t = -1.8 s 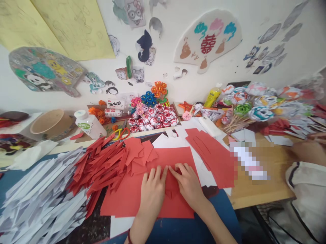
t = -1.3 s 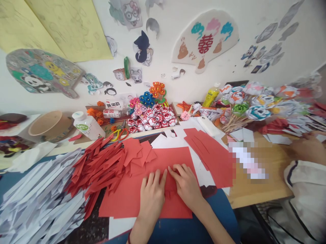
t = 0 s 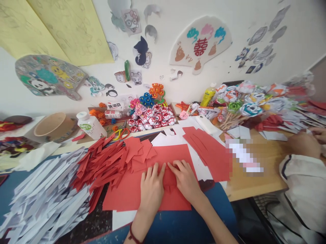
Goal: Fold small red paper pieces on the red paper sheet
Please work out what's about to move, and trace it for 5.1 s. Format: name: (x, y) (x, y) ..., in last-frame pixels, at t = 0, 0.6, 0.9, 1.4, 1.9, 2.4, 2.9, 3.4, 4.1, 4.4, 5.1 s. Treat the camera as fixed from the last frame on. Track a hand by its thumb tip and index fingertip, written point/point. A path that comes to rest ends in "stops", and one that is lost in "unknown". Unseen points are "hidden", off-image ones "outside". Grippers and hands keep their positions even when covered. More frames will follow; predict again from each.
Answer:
small red paper piece: (168, 178) (168, 178) (169, 179) (168, 178) (168, 177) (168, 178) (168, 177) (167, 178) (168, 180) (168, 181) (166, 169)
left hand: (156, 177)/(164, 164) (155, 174)/(166, 164) (158, 177)/(167, 167) (155, 174)/(166, 166) (158, 172)/(165, 165) (163, 169)/(167, 165) (161, 171)/(165, 166) (156, 175)/(163, 169) (162, 168)/(162, 167) (169, 167)/(168, 170) (161, 166)/(160, 166)
right hand: (179, 171)/(167, 163) (179, 172)/(167, 163) (179, 171)/(167, 163) (179, 171)/(167, 163) (179, 172)/(167, 163) (179, 171)/(166, 163) (179, 172)/(166, 163) (178, 172)/(166, 163) (186, 182)/(171, 169) (176, 170)/(172, 162) (174, 161)/(174, 165)

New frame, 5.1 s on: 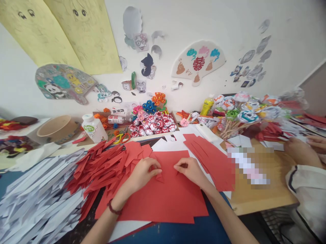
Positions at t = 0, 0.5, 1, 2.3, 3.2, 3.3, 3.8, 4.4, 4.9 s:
left hand: (162, 170)/(161, 170) (157, 166)/(162, 168) (161, 169)/(164, 170) (163, 176)/(166, 170) (163, 180)/(168, 173) (165, 181)/(169, 176) (166, 181)/(170, 173) (158, 178)/(166, 165) (161, 180)/(163, 178)
right hand: (175, 166)/(176, 170) (174, 171)/(175, 171) (176, 170)/(173, 170) (177, 172)/(172, 170) (180, 177)/(170, 169) (176, 177)/(168, 172) (175, 180)/(167, 172) (184, 179)/(172, 169) (182, 179)/(178, 173)

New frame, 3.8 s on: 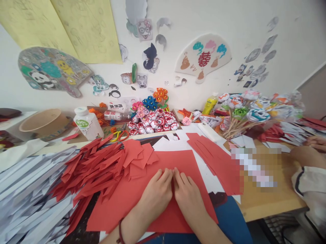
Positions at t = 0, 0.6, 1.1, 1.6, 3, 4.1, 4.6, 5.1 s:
left hand: (169, 185)/(174, 175) (161, 181)/(170, 167) (165, 184)/(166, 181) (166, 181)/(165, 184) (171, 181)/(180, 178) (163, 180)/(168, 176) (171, 174)/(169, 173) (168, 184)/(169, 184)
right hand: (179, 183)/(170, 174) (190, 182)/(176, 171) (188, 182)/(183, 176) (187, 178)/(184, 180) (183, 174)/(187, 174) (181, 172)/(182, 169) (180, 175)/(181, 171) (188, 178)/(183, 180)

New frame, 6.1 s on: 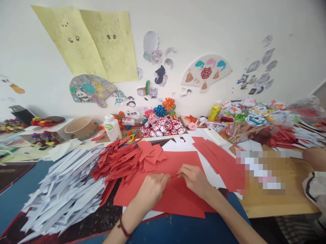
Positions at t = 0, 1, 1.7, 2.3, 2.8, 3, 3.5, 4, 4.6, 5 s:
small red paper piece: (173, 177) (170, 181) (125, 155) hidden hidden hidden hidden hidden hidden hidden
small red paper piece: hidden hidden hidden (174, 169) (177, 177) (178, 175) (178, 171) stops
left hand: (162, 180)/(168, 181) (158, 186)/(166, 180) (139, 161)/(141, 160) (167, 177)/(168, 179) (172, 183)/(174, 181) (169, 176)/(172, 177) (175, 188)/(180, 179) (175, 189)/(180, 179) (175, 189)/(179, 176) (175, 188)/(179, 175)
right hand: (184, 170)/(178, 177) (177, 181)/(177, 181) (181, 163)/(176, 163) (185, 171)/(180, 172) (184, 177)/(182, 180) (184, 172)/(184, 176) (184, 166)/(181, 166) (190, 182)/(181, 173) (192, 183)/(181, 173) (192, 186)/(181, 172)

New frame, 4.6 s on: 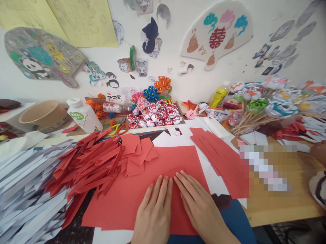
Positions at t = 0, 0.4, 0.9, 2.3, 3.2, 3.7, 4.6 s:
small red paper piece: (173, 180) (172, 179) (172, 184) (172, 187) (176, 185) (167, 182) (165, 190)
left hand: (166, 202)/(172, 183) (166, 201)/(171, 182) (168, 199)/(172, 184) (160, 202)/(164, 186) (164, 185)/(164, 174) (156, 187)/(163, 189) (159, 173)/(160, 166)
right hand: (188, 194)/(175, 179) (188, 196)/(174, 178) (184, 191)/(172, 177) (199, 189)/(183, 176) (201, 188)/(189, 173) (167, 184)/(164, 178) (174, 177)/(171, 174)

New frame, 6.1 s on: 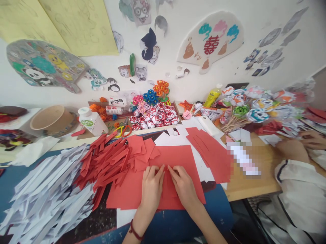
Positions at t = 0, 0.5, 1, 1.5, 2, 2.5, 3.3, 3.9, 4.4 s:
left hand: (161, 174)/(165, 166) (161, 173)/(167, 167) (160, 173)/(166, 166) (161, 176)/(166, 166) (161, 176)/(167, 166) (158, 180)/(167, 165) (159, 179)/(166, 166) (160, 173)/(159, 175) (164, 171)/(165, 174)
right hand: (174, 173)/(166, 166) (176, 173)/(167, 166) (174, 169)/(169, 166) (175, 172)/(168, 166) (176, 174)/(168, 165) (179, 178)/(169, 166) (180, 179)/(168, 166) (180, 179)/(169, 167) (172, 170)/(174, 176)

